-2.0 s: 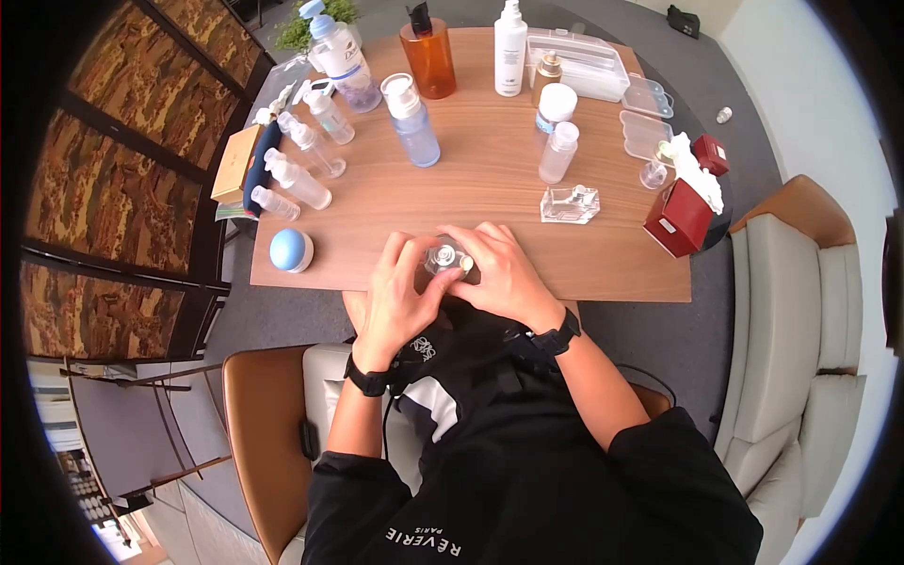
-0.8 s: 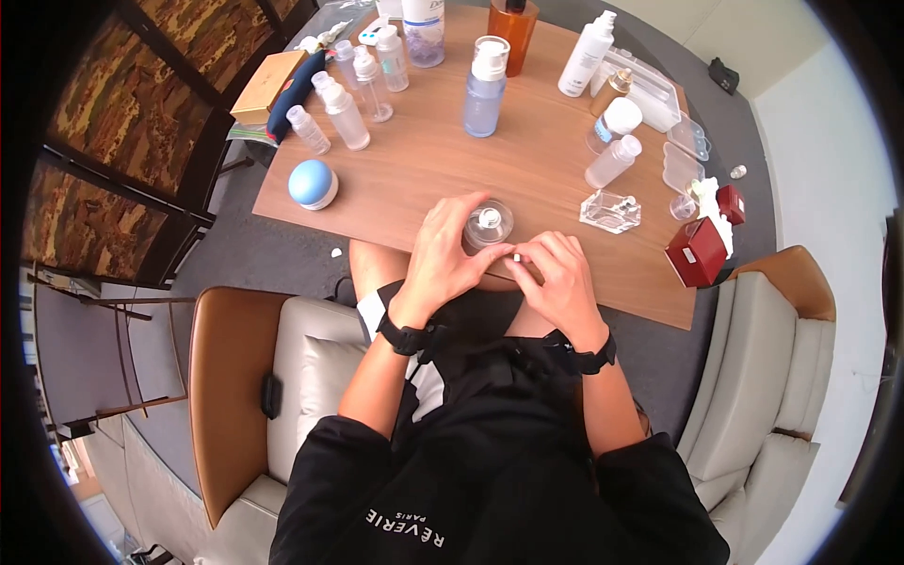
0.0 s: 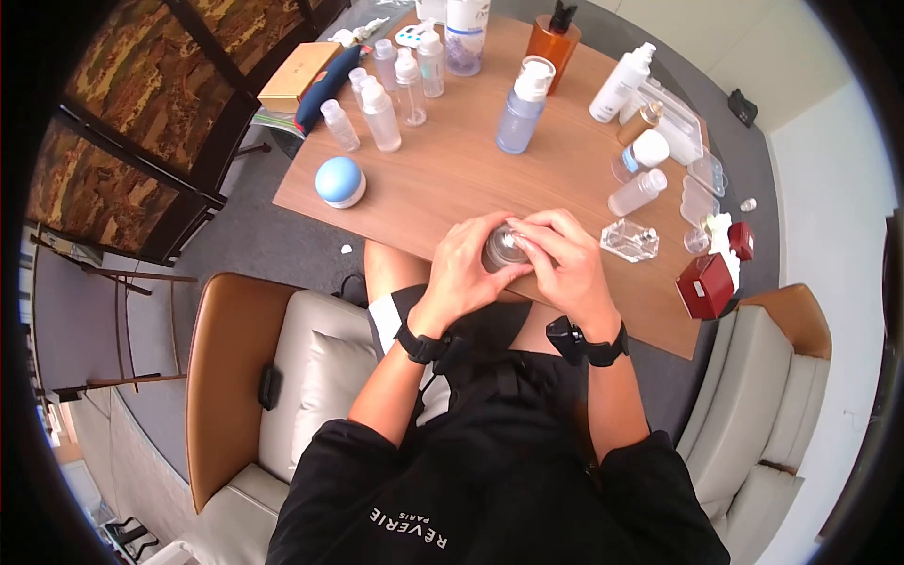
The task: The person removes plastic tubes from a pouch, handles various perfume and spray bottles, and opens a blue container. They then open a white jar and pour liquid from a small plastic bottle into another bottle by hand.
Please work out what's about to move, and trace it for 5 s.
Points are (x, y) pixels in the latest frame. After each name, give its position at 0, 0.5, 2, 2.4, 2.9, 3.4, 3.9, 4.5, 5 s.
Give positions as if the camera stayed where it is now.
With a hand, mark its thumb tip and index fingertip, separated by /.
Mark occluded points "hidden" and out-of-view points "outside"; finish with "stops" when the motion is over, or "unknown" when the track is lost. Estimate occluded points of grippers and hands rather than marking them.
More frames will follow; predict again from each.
round glass perfume bottle: (504, 247) (503, 248) (506, 246) (506, 247) (506, 246) (505, 247) (509, 235) (456, 181) (459, 172)
small perfume spray nozzle: (513, 234) (507, 233) (516, 236) (514, 237) (513, 234) (513, 236) (508, 228) (452, 170) (459, 160)
left hand: (527, 266)/(508, 216) (525, 266)/(509, 213) (525, 268)/(507, 216) (526, 270)/(508, 215) (523, 267)/(508, 213) (523, 266)/(511, 216) (517, 253)/(504, 205) (465, 202)/(451, 159) (451, 199)/(438, 157)
right hand: (524, 243)/(518, 221) (513, 242)/(515, 234) (520, 243)/(516, 228) (521, 242)/(516, 228) (521, 244)/(517, 228) (526, 250)/(524, 225) (670, 262)/(686, 242) (612, 261)/(631, 234) (620, 259)/(638, 224)

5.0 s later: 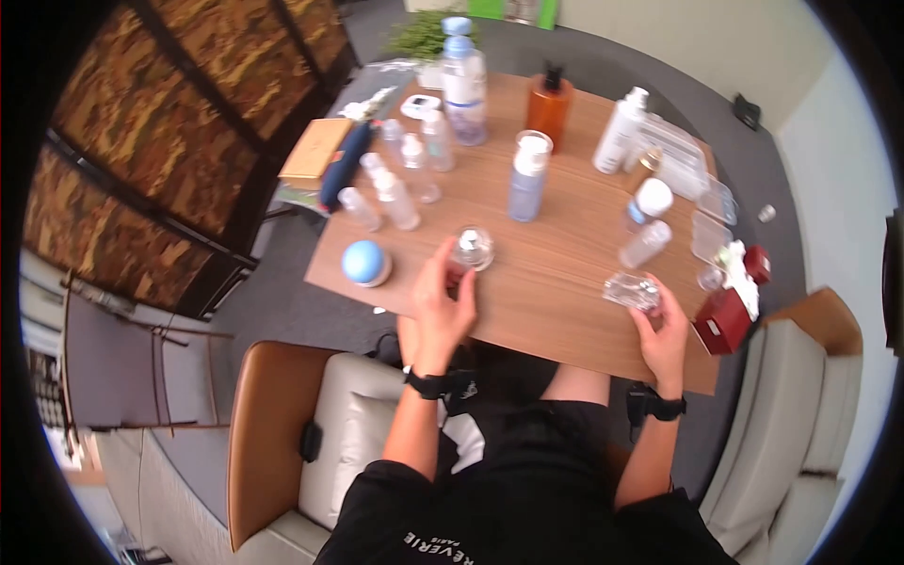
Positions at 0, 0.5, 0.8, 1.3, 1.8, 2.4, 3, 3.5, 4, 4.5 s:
round glass perfume bottle: (473, 250) (471, 247) (471, 247) (473, 249) (476, 202) (476, 202) (476, 202) (476, 202) (478, 192) (475, 191)
small perfume spray nozzle: (472, 239) (470, 237) (470, 237) (473, 238) (474, 188) (473, 190) (473, 190) (473, 190) (474, 180) (473, 178)
round blue and white container: (366, 263) (366, 263) (366, 263) (366, 263) (366, 263) (404, 271) (588, 214) stops
left hand: (469, 274)/(452, 238) (477, 278)/(471, 272) (476, 271)/(451, 235) (481, 272)/(457, 230) (482, 217)/(462, 181) (414, 290)/(395, 256) (576, 241)/(585, 202) (478, 232)/(447, 183) (482, 209)/(460, 163) (554, 302)/(548, 276)

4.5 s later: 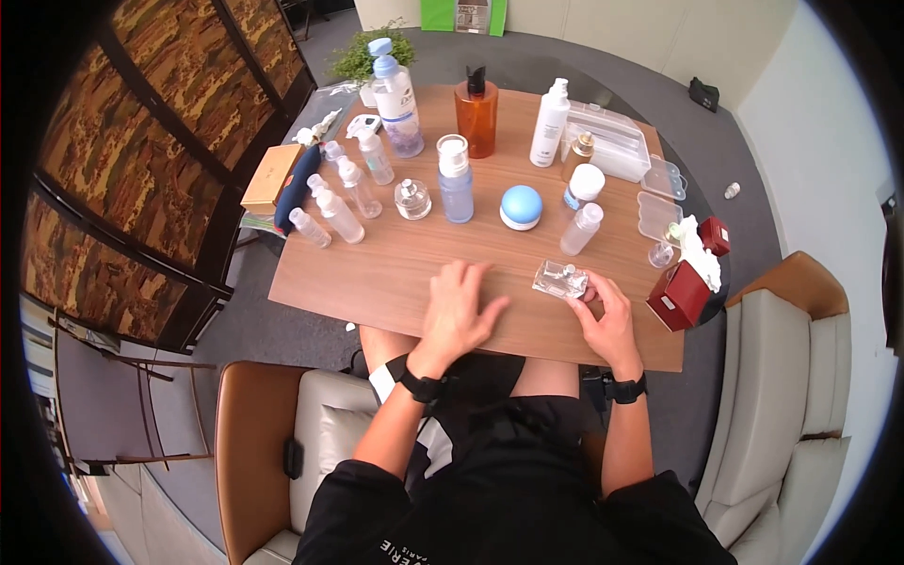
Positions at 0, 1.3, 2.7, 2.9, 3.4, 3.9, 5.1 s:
rectangular glass perfume bottle: (561, 280) (375, 237) stops
small frosted plastic bottle: (581, 229) (581, 229) (591, 232) (591, 238) (588, 294) (585, 296) (579, 297)
left hand: (495, 296)/(486, 270) (386, 254)/(360, 237) (441, 278)/(434, 284) (443, 279)/(434, 286) (443, 279)/(435, 285) (451, 282)/(442, 290) (445, 287)/(433, 298)
right hand: (573, 301)/(580, 273) (539, 311)/(540, 298) (578, 239)/(595, 217) (581, 243)/(599, 222) (575, 304)/(591, 282) (570, 308)/(588, 288) (564, 304)/(583, 294)

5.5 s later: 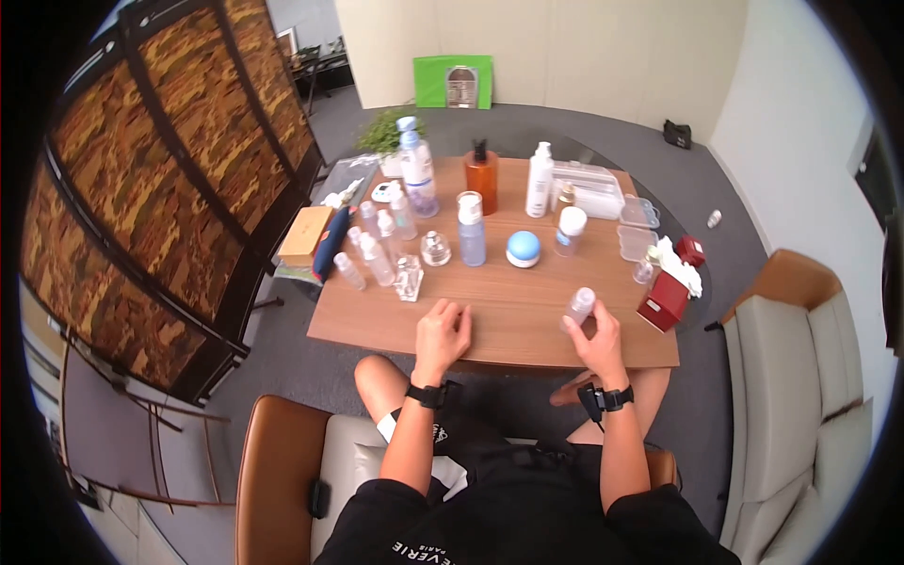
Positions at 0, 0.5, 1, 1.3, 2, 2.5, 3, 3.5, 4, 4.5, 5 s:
small frosted plastic bottle: (578, 309) (580, 310) (580, 308) (579, 311) (578, 313) (578, 316) (577, 315) (576, 312) (576, 312) (581, 290) (580, 288)
left hand: (467, 309)/(460, 317) (471, 310)/(464, 317) (471, 310)/(464, 318) (468, 310)/(462, 317) (361, 296)/(350, 288) (366, 281)/(350, 281) (359, 288)/(348, 288) (354, 289)/(340, 286) (356, 290)/(339, 280) (335, 284)/(336, 294) (493, 315)/(488, 321)
right hand: (567, 320)/(579, 307) (573, 322)/(587, 306) (568, 321)/(582, 305) (567, 320)/(581, 308) (567, 325)/(575, 308) (568, 328)/(577, 307) (567, 327)/(579, 305) (564, 324)/(577, 303) (562, 324)/(576, 303) (572, 305)/(586, 289) (591, 246)/(601, 210)

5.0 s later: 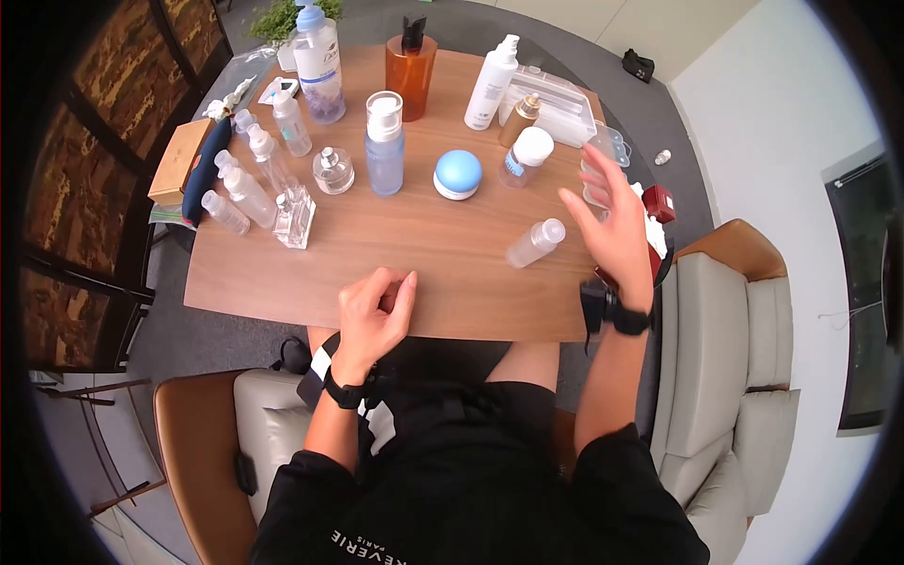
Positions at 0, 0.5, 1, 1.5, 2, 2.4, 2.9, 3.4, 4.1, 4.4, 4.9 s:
clear pump bottle with blue label: (517, 167) (526, 167) (546, 159) (537, 164) (531, 164) (479, 242) (434, 284) stops
white pump cap with tube: (533, 145) (552, 146) (581, 133) (566, 141) (557, 149) (515, 231) (442, 259) (437, 267) stops
left hand: (413, 278)/(407, 285) (414, 282)/(406, 288) (415, 282)/(406, 288) (415, 284)/(406, 290) (418, 281)/(409, 287) (416, 282)/(409, 275) (451, 294)/(430, 222) (446, 291)/(460, 233) (457, 257)/(432, 254) (463, 274)/(399, 266) (434, 309)/(459, 285)
right hand: (564, 194)/(586, 147) (532, 155)/(547, 132) (562, 125)/(580, 123) (548, 140)/(565, 129) (538, 159)/(548, 131) (500, 253)/(513, 183) (425, 287)/(454, 227) (431, 295)/(449, 249) (430, 292)/(439, 258) (426, 295)/(439, 255) (432, 293)/(444, 246)

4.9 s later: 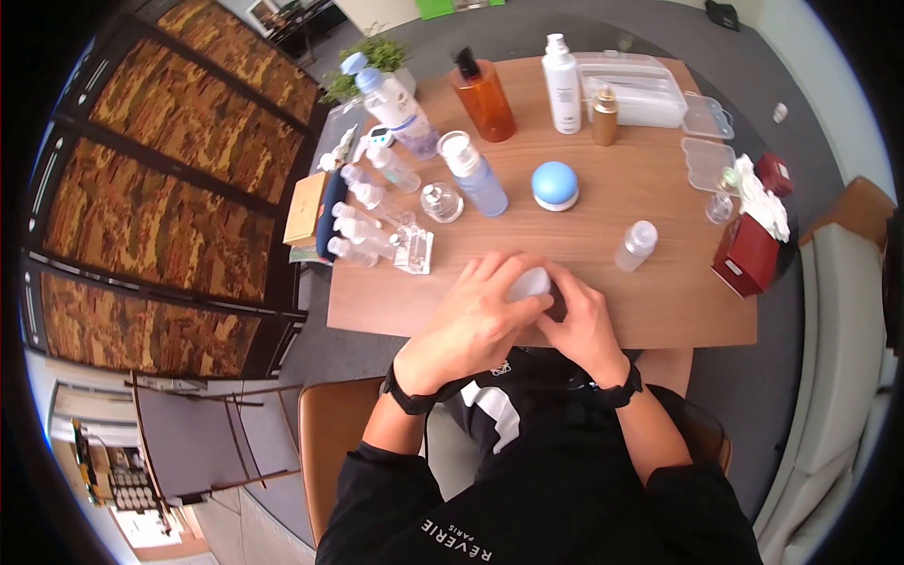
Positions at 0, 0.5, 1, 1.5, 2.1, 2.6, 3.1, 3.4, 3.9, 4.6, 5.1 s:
clear pump bottle with blue label: (538, 301) (544, 297) (548, 296) (533, 289) (532, 288) (532, 297) (530, 302) (531, 306) (527, 310) (522, 310) (529, 292)
white pump cap with tube: (528, 285) (525, 282) (528, 279) (472, 275) (482, 279) (531, 274) (528, 283) (530, 287) (525, 287) (519, 284) (449, 284)
left hand: (527, 324)/(546, 301) (514, 314)/(517, 259) (515, 306)/(540, 261) (494, 297)/(472, 248) (498, 296)/(472, 249) (527, 302)/(519, 256) (546, 309)/(513, 269) (552, 310)/(522, 263) (545, 309)/(513, 262) (548, 304)/(516, 244) (485, 279)/(436, 252)

